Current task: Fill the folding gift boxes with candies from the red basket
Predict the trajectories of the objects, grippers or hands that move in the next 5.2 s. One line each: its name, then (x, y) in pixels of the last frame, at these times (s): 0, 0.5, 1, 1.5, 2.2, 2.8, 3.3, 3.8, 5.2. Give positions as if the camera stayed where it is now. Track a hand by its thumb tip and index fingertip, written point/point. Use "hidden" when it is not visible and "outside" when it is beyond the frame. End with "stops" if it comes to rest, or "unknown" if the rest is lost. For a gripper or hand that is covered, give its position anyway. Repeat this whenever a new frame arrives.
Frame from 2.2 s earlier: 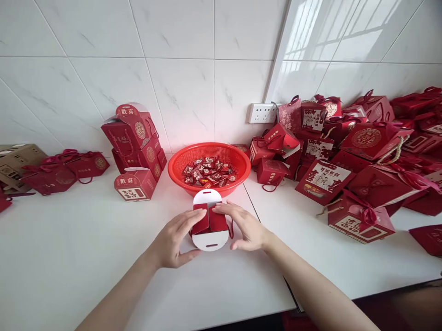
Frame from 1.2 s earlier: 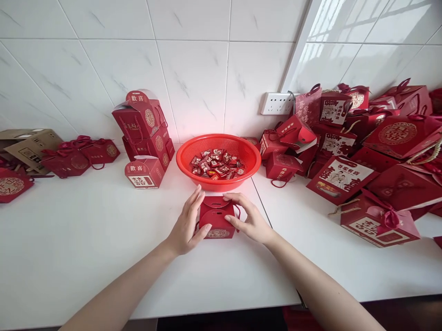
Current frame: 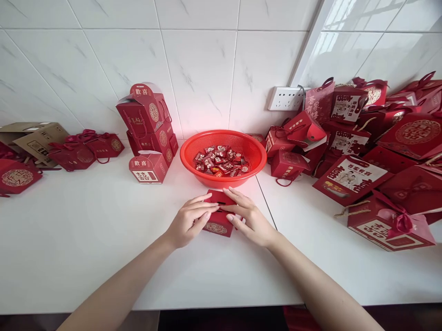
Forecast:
red gift box with gold emblem and cord handles: (218, 214) (217, 214) (219, 205) (219, 211) (193, 206) (123, 150) (141, 151) stops
left hand: (206, 213)/(218, 205) (201, 204)/(202, 204) (180, 193)/(180, 193) (198, 202)/(198, 182) (185, 212)/(193, 194) (107, 141)/(102, 130) (149, 151)/(138, 141) (144, 150)/(139, 142) (152, 158)/(103, 140)
right hand: (229, 216)/(220, 206) (239, 210)/(240, 212) (263, 188)/(262, 191) (238, 208)/(237, 184) (231, 218)/(223, 198) (231, 222)/(219, 206) (233, 220)/(221, 209) (232, 222)/(220, 212) (233, 223)/(221, 213)

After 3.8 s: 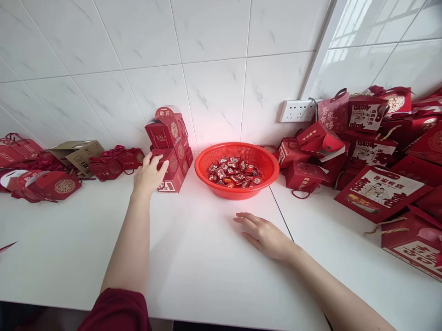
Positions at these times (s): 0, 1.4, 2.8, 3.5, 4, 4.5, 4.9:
red gift box with gold emblem and cord handles: (305, 177) (305, 177) (292, 175) (249, 245) (233, 219) (235, 220) (244, 218)
left hand: (166, 162)/(162, 155) (172, 169)/(134, 154) (229, 225)/(236, 221) (207, 207)/(210, 192) (235, 239)/(238, 227) (236, 236)/(228, 197) (233, 242)/(236, 208)
right hand: (247, 233)/(234, 222) (248, 234)/(236, 223) (318, 177)/(307, 174) (266, 236)/(254, 241) (245, 239)/(238, 231) (247, 242)/(235, 237) (249, 243)/(244, 236)

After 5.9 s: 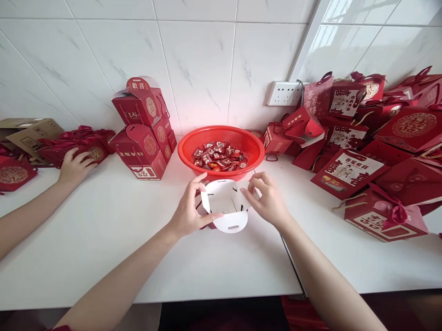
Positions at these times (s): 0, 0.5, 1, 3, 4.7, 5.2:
left hand: (224, 217)/(208, 192) (214, 204)/(214, 201) (222, 229)/(208, 215) (213, 217)/(211, 191) (212, 165)/(214, 165) (202, 169)/(207, 158)
right hand: (242, 190)/(248, 195) (238, 195)/(245, 208) (241, 202)/(229, 188) unknown

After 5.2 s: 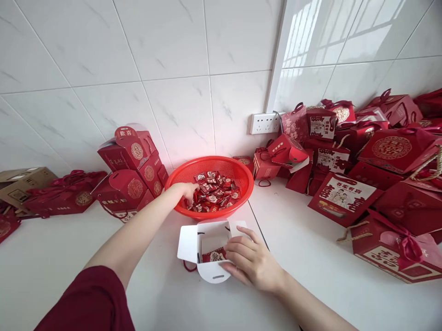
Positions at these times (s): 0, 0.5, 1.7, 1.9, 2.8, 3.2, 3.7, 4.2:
small red wrapped candy: hidden (194, 181) (211, 245) stops
left hand: (195, 205)/(200, 191) (197, 181)/(195, 181) (196, 213)/(202, 215) (201, 211)/(210, 206) (204, 191)/(210, 175) (203, 195)/(211, 178) (218, 194)/(225, 194) (215, 190)/(220, 190)

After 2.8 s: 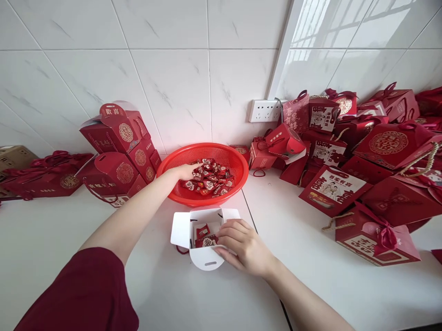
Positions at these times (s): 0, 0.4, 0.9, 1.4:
left hand: (197, 179)/(204, 163) (196, 183)/(204, 167) (211, 182)/(218, 183) (208, 179)/(213, 179)

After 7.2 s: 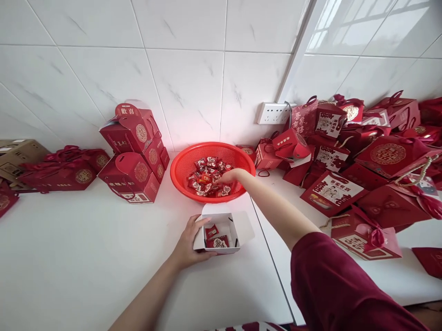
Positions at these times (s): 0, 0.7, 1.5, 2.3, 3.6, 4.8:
red gift box with gold emblem and cord handles: (220, 233) (221, 233) (221, 235) (222, 236) (218, 244) (88, 192)
red wrapped candy with gold print: hidden hidden (211, 191) (224, 243) hidden hidden
left hand: (214, 254)/(210, 220) (215, 254)/(211, 220) (216, 256)/(211, 220) (215, 262)/(208, 219) (201, 233)/(200, 214) (69, 183)/(51, 166)
right hand: (214, 182)/(219, 184) (220, 197)/(219, 194) (212, 202)/(210, 200) (234, 204)/(228, 201) (228, 243)/(225, 231) (228, 244)/(221, 230)

